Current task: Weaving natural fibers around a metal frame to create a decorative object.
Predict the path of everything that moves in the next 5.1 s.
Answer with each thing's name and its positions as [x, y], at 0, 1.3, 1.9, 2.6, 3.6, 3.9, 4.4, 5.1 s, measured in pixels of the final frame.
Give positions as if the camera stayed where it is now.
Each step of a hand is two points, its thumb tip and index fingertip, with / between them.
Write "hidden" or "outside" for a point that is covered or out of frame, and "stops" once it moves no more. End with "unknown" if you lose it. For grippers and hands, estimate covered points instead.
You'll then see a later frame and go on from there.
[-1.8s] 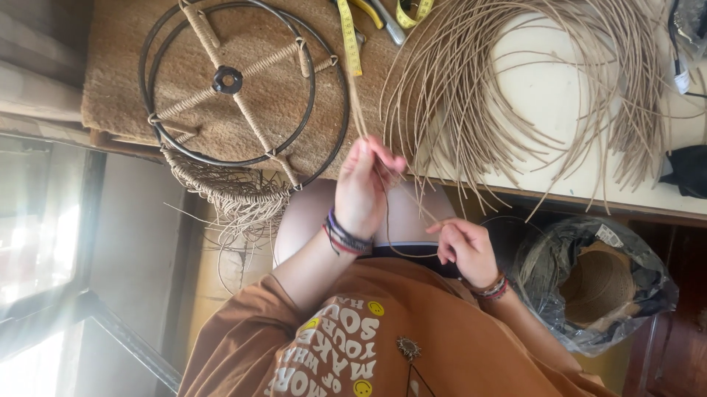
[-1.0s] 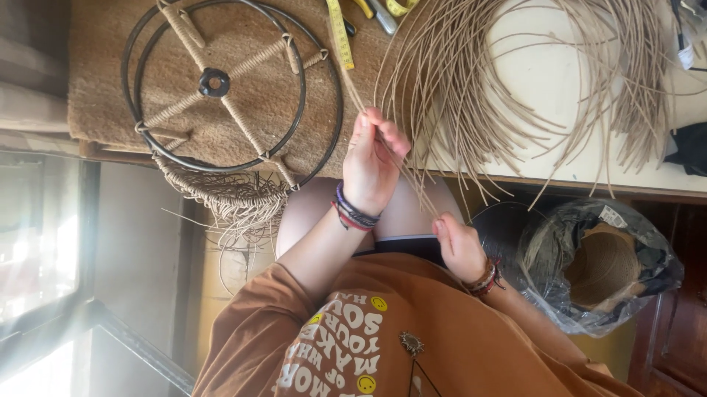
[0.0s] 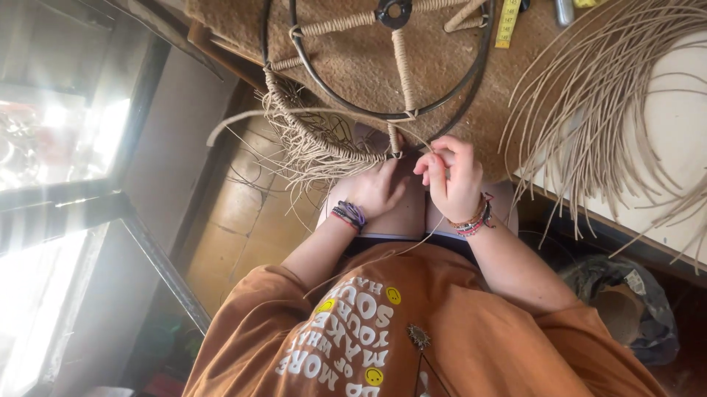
single tan fiber strand: [425, 147] [397, 193] [393, 176] [383, 161] [413, 186] hidden hidden hidden
left hand: [401, 190]/[396, 159] [395, 184]/[393, 185] [361, 199]/[373, 179] [283, 94]/[308, 131] [379, 198]/[382, 193] [504, 202]/[508, 201] [571, 144]/[575, 158] [617, 66]/[628, 82]
right hand: [434, 155]/[433, 145] [400, 201]/[407, 193] [400, 182]/[391, 185] [398, 172]/[411, 183] [424, 208]/[410, 185] [580, 147]/[579, 136] [631, 69]/[619, 65] [661, 226]/[640, 218]

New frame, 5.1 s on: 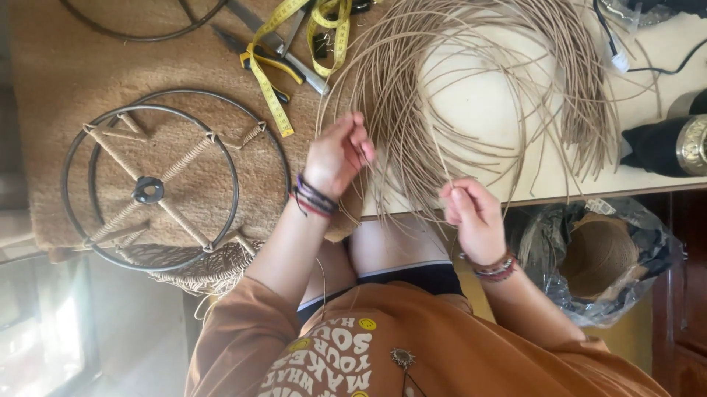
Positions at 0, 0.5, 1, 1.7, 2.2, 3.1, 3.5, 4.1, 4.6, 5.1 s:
single tan fiber strand: [444, 168] [411, 237] [342, 249] [359, 259] [349, 271] [360, 220] [398, 250] [244, 249] [250, 249] [258, 250]
left hand: [345, 112]/[358, 118] [403, 253]/[407, 265] [316, 190]/[335, 193] [344, 201]/[363, 186] [301, 163]/[319, 159] [279, 160]/[295, 156] [298, 251]/[296, 247] [293, 250]/[277, 248] [303, 253]/[291, 268] [275, 265]/[277, 266]
right hand: [457, 190]/[442, 193] [423, 213]/[411, 225] [390, 245]/[378, 255] [386, 244]/[380, 248] [417, 231]/[401, 235] [415, 253]/[412, 262] [426, 241]/[410, 244] [253, 248]/[241, 245] [251, 249]/[245, 250] [254, 265]/[249, 251]

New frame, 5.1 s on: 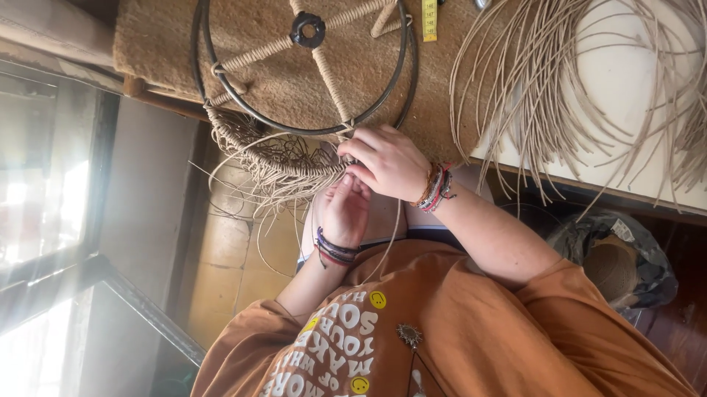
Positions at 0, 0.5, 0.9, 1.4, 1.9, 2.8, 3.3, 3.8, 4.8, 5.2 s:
single tan fiber strand: [345, 154] [342, 163] [350, 165] [351, 162] [352, 165] [339, 163] [368, 168] [358, 183] [357, 169] [352, 180]
left hand: [347, 178]/[350, 180] [338, 178]/[341, 176] [350, 191]/[340, 173] [348, 186]/[347, 165] [343, 180]/[334, 147] [358, 181]/[343, 159] [348, 178]/[351, 186] [374, 218]/[367, 224] [344, 198]/[348, 174] [342, 224]/[350, 190]
right hand: [344, 168]/[345, 151] [344, 170]/[335, 152] [359, 158]/[341, 157] [346, 170]/[346, 157] [346, 170]/[347, 157] [347, 160]/[346, 158] [382, 178]/[360, 180] [366, 196]/[351, 188] [370, 171]/[369, 178] [365, 178]/[354, 180]

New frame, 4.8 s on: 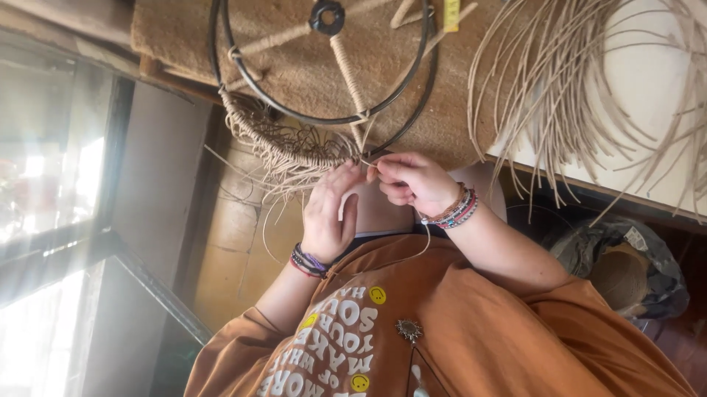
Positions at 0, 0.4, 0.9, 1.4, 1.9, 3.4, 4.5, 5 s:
round metal frame with fiber fringe: [323, 46] [323, 46] [323, 46] [323, 46] [323, 46] [297, 59] [300, 57] [311, 51]
single tan fiber strand: [367, 163] [362, 173] [353, 162] [356, 171] [371, 190] hidden hidden hidden
left hand: [353, 192]/[358, 167] [350, 217]/[359, 183] [243, 121]/[269, 158] [322, 203]/[337, 232] [378, 224]/[367, 222] [367, 173]/[333, 139] [207, 161]/[233, 156] [221, 199]/[220, 166]
right hand: [380, 165]/[379, 173] [375, 172]/[363, 175] [366, 166]/[376, 174] [358, 169]/[354, 173] [370, 165]/[361, 152] [296, 89]/[264, 16] [329, 29]/[335, 26] [338, 27]/[342, 28]

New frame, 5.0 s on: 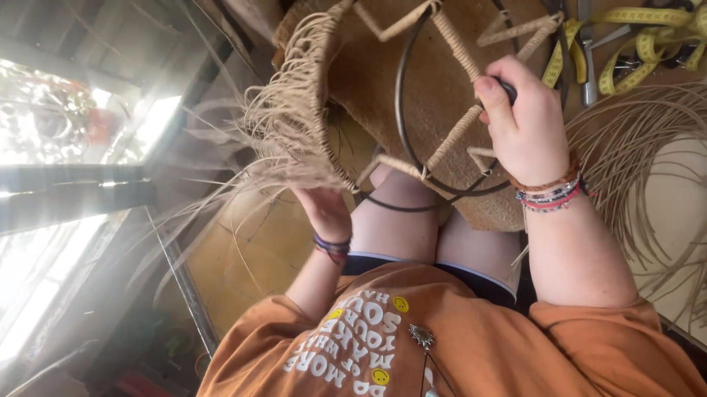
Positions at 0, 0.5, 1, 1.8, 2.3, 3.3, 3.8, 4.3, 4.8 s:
round metal frame with fiber fringe: [447, 94] [467, 111] [477, 103] [490, 100] [494, 116] [465, 95] stops
left hand: [293, 186]/[300, 157] [364, 92]/[349, 37] [283, 112]/[280, 90] [339, 167]/[379, 148] [388, 187]/[404, 162] [445, 210]/[445, 209] [542, 222]/[548, 224] [584, 239]/[589, 248] [595, 202]/[596, 225]
right hand: [481, 84]/[480, 85] [510, 108]/[511, 108] [523, 83]/[514, 93] [520, 89]/[525, 95] [509, 110]/[568, 76] [490, 225]/[498, 199] [639, 220]/[636, 204] [701, 226]/[689, 218] [670, 308]/[645, 302]

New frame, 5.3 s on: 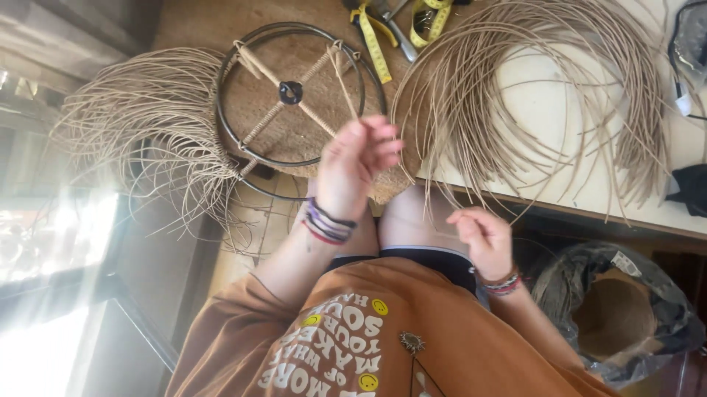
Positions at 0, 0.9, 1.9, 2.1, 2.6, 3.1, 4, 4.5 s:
single tan fiber strand: [403, 176] [319, 182] [314, 187] [336, 183] [318, 176] [323, 195] [289, 193] [287, 200]
left hand: [355, 124]/[378, 117] [262, 144]/[280, 147] [298, 190]/[289, 181] [287, 213]/[302, 216] [317, 164]/[318, 163] [282, 239]/[284, 203] [187, 156]/[219, 175] [200, 214]/[233, 223]
right hand: [462, 217]/[450, 220] [384, 239]/[383, 249] [307, 180]/[302, 169] [338, 199]/[335, 191] [322, 190]/[319, 177] [325, 192]/[318, 193] [304, 204]/[319, 228] [296, 193]/[322, 224]

